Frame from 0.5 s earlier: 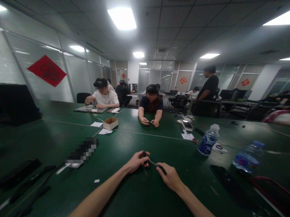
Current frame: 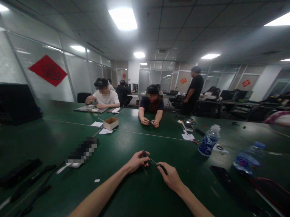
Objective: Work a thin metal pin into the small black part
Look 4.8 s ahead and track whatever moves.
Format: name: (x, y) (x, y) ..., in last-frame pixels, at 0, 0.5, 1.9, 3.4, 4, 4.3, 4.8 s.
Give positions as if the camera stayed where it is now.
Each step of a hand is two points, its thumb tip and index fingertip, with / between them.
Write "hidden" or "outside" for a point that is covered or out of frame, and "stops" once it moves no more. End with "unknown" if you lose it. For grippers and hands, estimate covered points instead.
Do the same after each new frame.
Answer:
left hand: (149, 158)/(149, 154) (149, 160)/(150, 154) (149, 161)/(150, 154) (151, 158)/(150, 155) (150, 158)/(151, 153) (150, 159)/(151, 153) (149, 160)/(151, 159)

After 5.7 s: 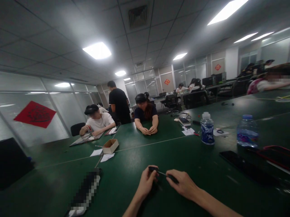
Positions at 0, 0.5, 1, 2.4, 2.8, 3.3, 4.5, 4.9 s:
small black plastic part: (153, 169) (151, 167) (151, 168) (156, 173) (155, 172) (157, 175) (158, 179) (158, 178)
left hand: (156, 170)/(158, 168) (153, 166)/(153, 168) (151, 165)/(154, 166) (157, 169)/(159, 175) (156, 168)/(158, 173) (162, 174)/(164, 179) (157, 172)/(161, 179) (157, 172)/(161, 179)
right hand: (168, 179)/(165, 178) (168, 177)/(165, 173) (168, 179)/(164, 175) (168, 180)/(168, 182) (168, 178)/(168, 180) (170, 169)/(169, 172) (170, 176)/(168, 178) (170, 177)/(168, 178)

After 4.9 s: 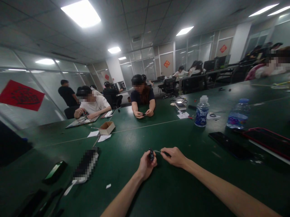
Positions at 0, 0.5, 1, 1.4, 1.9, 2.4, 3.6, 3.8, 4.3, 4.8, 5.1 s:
small black plastic part: (152, 155) (152, 155) (152, 155) (152, 156) (153, 157) (155, 158) (157, 157) stops
left hand: (150, 150)/(154, 155) (150, 150)/(155, 155) (151, 150)/(155, 155) (152, 150)/(155, 155) (153, 151)/(156, 156) (157, 153)/(158, 157) (159, 155)/(161, 159) stops

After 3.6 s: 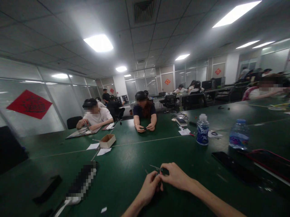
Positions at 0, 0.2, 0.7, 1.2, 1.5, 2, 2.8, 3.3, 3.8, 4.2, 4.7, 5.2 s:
small black plastic part: (159, 176) (159, 177) (160, 177) (160, 176) (159, 175) (158, 176) (154, 171) (155, 170) (158, 172) (161, 176) (162, 177) (163, 181)
thin black-handled screwdriver: (160, 169) (161, 169) (161, 169) (161, 168) (161, 168) (163, 166) (169, 174) (170, 173) (172, 176) (174, 179) stops
left hand: (161, 173)/(163, 179) (162, 173)/(163, 179) (162, 173)/(164, 179) (162, 173)/(164, 178) (161, 173)/(164, 178) (159, 170)/(162, 175) (155, 167)/(158, 171) (155, 168)/(158, 169) (160, 173)/(162, 172) (164, 179)/(166, 180) (164, 180)/(168, 181) (165, 182)/(168, 186)
right hand: (161, 175)/(161, 176) (162, 175)/(163, 176) (162, 177)/(163, 177) (162, 176)/(163, 176) (161, 175)/(163, 176) (162, 174)/(164, 175) (169, 179)/(168, 178) (171, 178)/(170, 178) (175, 180)/(172, 179) (177, 183)/(172, 182) stops

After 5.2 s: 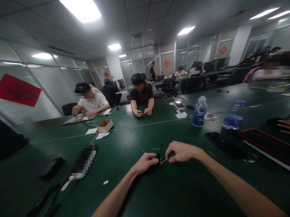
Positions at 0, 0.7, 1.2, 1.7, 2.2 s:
small black plastic part: (158, 159) (150, 151) (146, 148) (152, 155) (150, 163)
thin black-handled screwdriver: (169, 157) (161, 154) (157, 155) (186, 123) (185, 134)
left hand: (160, 160)/(162, 163) (151, 149)/(153, 150) (147, 146)/(149, 148) (152, 152)/(154, 153) (150, 163)/(150, 159)
right hand: (170, 162)/(166, 161) (162, 156)/(159, 157) (157, 156)/(153, 154) (182, 122)/(181, 123) (183, 138)/(183, 137)

